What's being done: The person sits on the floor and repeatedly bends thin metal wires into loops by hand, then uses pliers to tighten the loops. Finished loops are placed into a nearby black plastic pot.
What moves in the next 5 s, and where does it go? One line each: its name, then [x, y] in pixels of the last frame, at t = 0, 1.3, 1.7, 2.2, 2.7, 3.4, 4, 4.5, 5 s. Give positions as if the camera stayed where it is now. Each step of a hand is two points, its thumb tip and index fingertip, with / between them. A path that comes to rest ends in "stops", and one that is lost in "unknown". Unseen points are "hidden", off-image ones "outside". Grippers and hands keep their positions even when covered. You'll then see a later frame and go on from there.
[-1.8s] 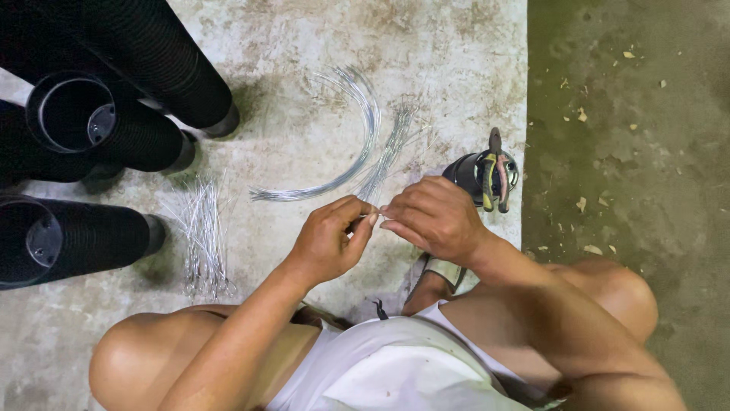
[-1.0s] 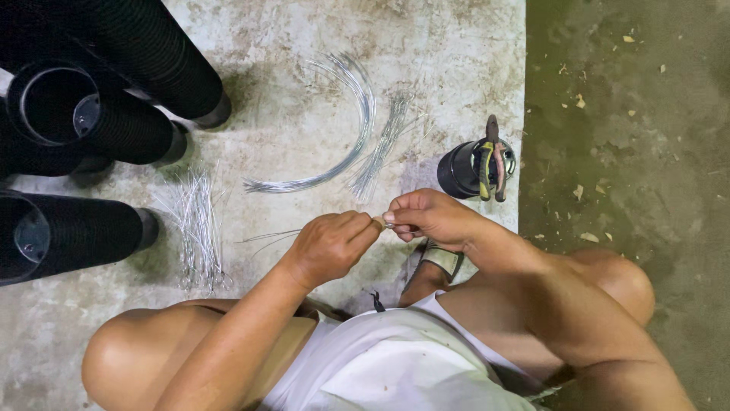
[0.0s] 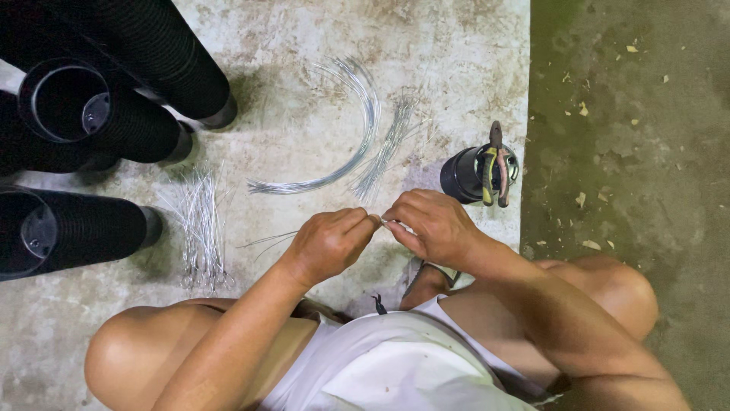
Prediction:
pliers with yellow and pink handles: [495, 162] [495, 162] [495, 162] [495, 162] [493, 165] [441, 148] [367, 201] [368, 203] [371, 211]
thin twisted wire strands: [380, 221] [382, 226] [366, 191] [321, 173] [335, 155] [329, 153] [320, 144] [330, 143] [349, 126]
left hand: [368, 232]/[374, 223] [376, 231]/[375, 227] [359, 201]/[355, 191] [359, 202]/[366, 200] [350, 204]/[354, 198] [324, 202]/[327, 192] [321, 206]/[321, 192] [324, 209]/[325, 196] [320, 206]/[324, 191]
right hand: [389, 228]/[390, 220] [392, 231]/[398, 222] [397, 205]/[399, 206] [370, 228]/[368, 210] [478, 192]/[510, 156] [455, 170]/[470, 168] [412, 201]/[413, 185] [405, 202]/[415, 189] [407, 221]/[400, 201]

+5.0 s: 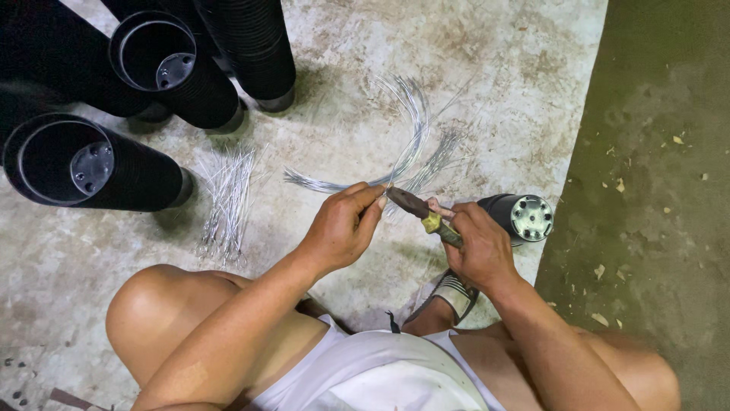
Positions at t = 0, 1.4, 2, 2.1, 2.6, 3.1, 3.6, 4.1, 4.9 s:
thin twisted wire strands: [424, 135] [452, 130] [455, 133] [455, 131] [454, 124] [443, 116] [446, 115] [462, 129] [474, 129]
left hand: [382, 202]/[387, 189] [385, 201]/[383, 200] [385, 202]/[383, 202] [386, 202]/[382, 202] [388, 200]/[388, 206] [388, 200]/[387, 203] [387, 200]/[388, 207] [383, 197]/[387, 207] [383, 197]/[387, 200]
right hand: [449, 238]/[449, 218] [428, 255]/[416, 235] [426, 262]/[413, 234] [426, 261]/[412, 232] [424, 259]/[417, 236] [424, 257]/[412, 233] [424, 253]/[422, 235] [421, 257]/[410, 234] [420, 251]/[412, 230]

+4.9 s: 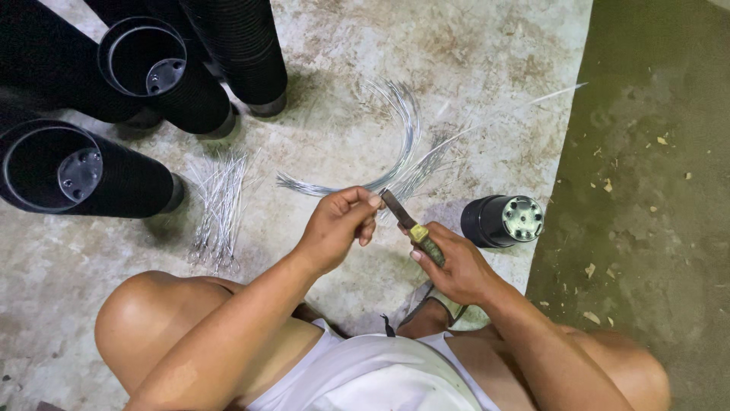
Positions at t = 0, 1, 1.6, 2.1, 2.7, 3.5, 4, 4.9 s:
thin twisted wire strands: [465, 132] [463, 124] [465, 124] [458, 124] [443, 113] [443, 105] [442, 104] [433, 109]
left hand: [377, 201]/[381, 205] [366, 210]/[368, 191] [371, 204]/[372, 198] [374, 202]/[372, 200] [374, 199]/[381, 207] [373, 200]/[380, 210] [373, 200]/[382, 213] [376, 211]/[391, 215]

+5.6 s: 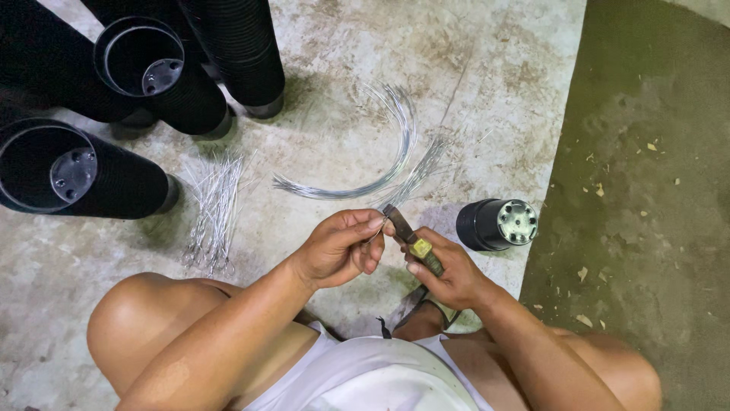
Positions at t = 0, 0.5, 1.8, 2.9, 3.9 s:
pliers with yellow and pink handles: [417, 244] [418, 251] [419, 232] [472, 184] [521, 213]
thin twisted wire strands: [443, 123] [444, 132] [417, 141] [395, 145] [373, 134]
left hand: [372, 220]/[386, 230] [375, 233]/[388, 245] [381, 218]/[384, 223] [370, 205]/[379, 206] [390, 225]/[393, 208]
right hand: [412, 267]/[405, 255] [411, 272]/[406, 259] [419, 260]/[403, 235] [462, 205]/[470, 203] [418, 215]/[412, 216]

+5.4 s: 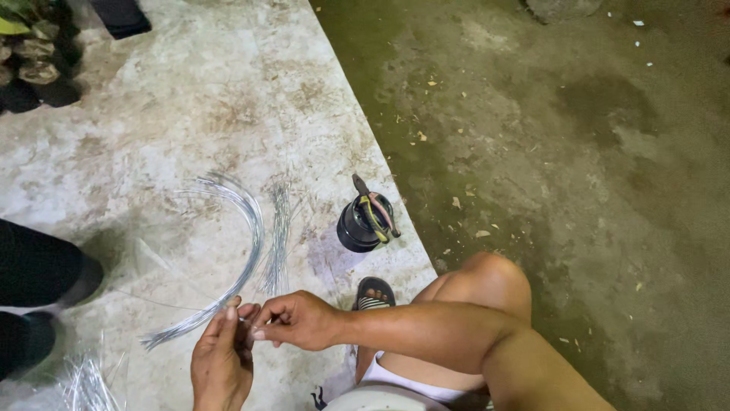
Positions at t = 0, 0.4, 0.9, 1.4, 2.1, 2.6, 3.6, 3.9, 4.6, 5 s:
thin twisted wire strands: [188, 299] [160, 288] [203, 324] [192, 349] [237, 310] [195, 305] hidden hidden hidden hidden
left hand: [229, 315]/[238, 302] [227, 305]/[242, 289] [173, 299]/[196, 296] [103, 318]/[129, 312] [243, 307]/[237, 308] [216, 311]/[220, 308] [232, 324]/[222, 313] [246, 298]/[239, 283] [244, 302]/[246, 291] [223, 305]/[226, 303]
right hand: [260, 334]/[258, 335] [271, 315]/[274, 321] [275, 369]/[279, 360] [282, 394]/[287, 380] [297, 340]/[299, 347] [293, 322]/[286, 303] [311, 396]/[284, 374] [305, 391]/[280, 366] [310, 395]/[293, 369] [312, 393]/[298, 369]

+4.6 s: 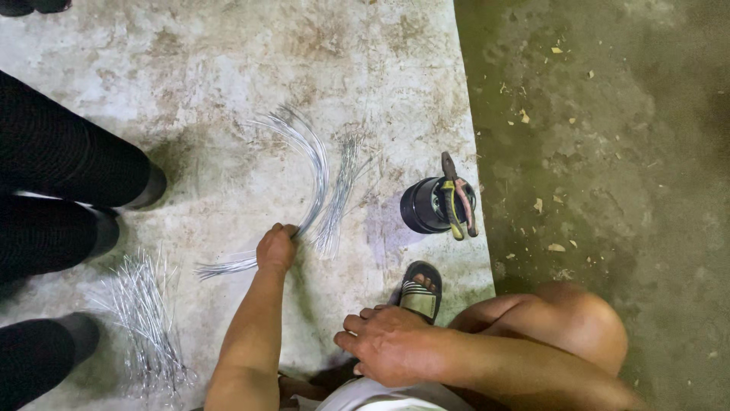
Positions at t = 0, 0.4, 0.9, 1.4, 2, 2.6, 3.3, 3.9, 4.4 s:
single thin curved wire: hidden hidden hidden hidden [288, 224] [344, 232] [349, 267] [284, 259] [319, 273]
left hand: [293, 240]/[296, 230] [272, 238]/[274, 235] [289, 238]/[290, 234] [300, 229]/[300, 225] [273, 223]/[271, 223] [323, 253]/[326, 244] [202, 265]/[141, 250] [239, 260]/[251, 231] [311, 279]/[319, 259]
right hand: [362, 377]/[346, 343] [363, 375]/[351, 343] [363, 374]/[350, 342] [362, 374]/[350, 345] [364, 378]/[349, 348] [417, 189]/[418, 168] [442, 193]/[450, 156] [363, 290]/[341, 261] [331, 314]/[323, 293]

